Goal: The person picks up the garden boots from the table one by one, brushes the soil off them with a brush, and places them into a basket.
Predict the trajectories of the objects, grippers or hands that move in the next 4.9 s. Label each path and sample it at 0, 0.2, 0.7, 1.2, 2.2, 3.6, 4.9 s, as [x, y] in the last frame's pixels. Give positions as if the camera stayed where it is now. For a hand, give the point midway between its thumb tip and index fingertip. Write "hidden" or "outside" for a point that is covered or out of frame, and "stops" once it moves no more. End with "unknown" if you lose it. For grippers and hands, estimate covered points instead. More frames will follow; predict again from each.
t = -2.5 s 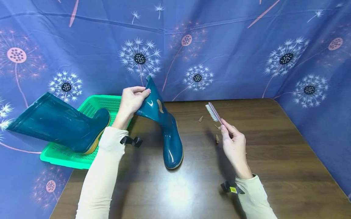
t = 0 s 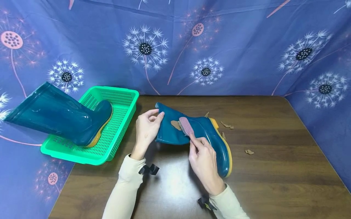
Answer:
pink brush with white bristles: [188, 130] [178, 130] [180, 130] [181, 130] [189, 131] [194, 131] [206, 125]
brown clump of soil: [176, 125] hidden hidden hidden [178, 127] [180, 129] [194, 125]
right hand: [191, 139] [186, 139] [188, 138] [189, 138] [195, 138] [198, 138] [211, 135]

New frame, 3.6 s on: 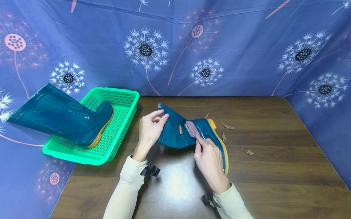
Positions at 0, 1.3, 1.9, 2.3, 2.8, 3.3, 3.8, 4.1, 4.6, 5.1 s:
teal rubber boot: [195, 134] [192, 133] [192, 133] [192, 133] [194, 132] [191, 132] [178, 139] stops
pink brush with white bristles: [194, 131] [206, 125] [203, 130] [206, 129] [218, 128] [234, 119] [249, 119] [255, 121] [259, 123] [255, 123]
brown clump of soil: [180, 129] [194, 125] hidden hidden hidden [223, 137] stops
left hand: [169, 112] [170, 110] [169, 111] [170, 111] [170, 111] [165, 106] [175, 91] [182, 93] [182, 101] [178, 99]
right hand: [198, 138] [211, 135] [213, 137] [216, 136] [227, 135] [245, 126] [259, 127] [265, 130] [269, 133] [266, 133]

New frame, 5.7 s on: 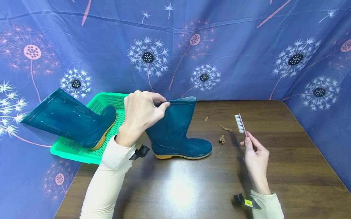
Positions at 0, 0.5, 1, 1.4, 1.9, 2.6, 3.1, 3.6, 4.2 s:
teal rubber boot: [174, 133] [171, 129] [155, 124] [133, 112] [100, 108] [93, 118] [97, 127] [100, 125] [104, 124]
pink brush with white bristles: [241, 126] [237, 125] [207, 126] [190, 129] [185, 139] [180, 147] [180, 147] [183, 147] [198, 141]
left hand: [170, 101] [169, 99] [150, 91] [120, 72] [65, 60] [62, 79] [71, 99] [72, 100] [84, 109]
right hand: [253, 135] [247, 134] [216, 135] [200, 137] [194, 146] [190, 153] [190, 153] [193, 153] [206, 149]

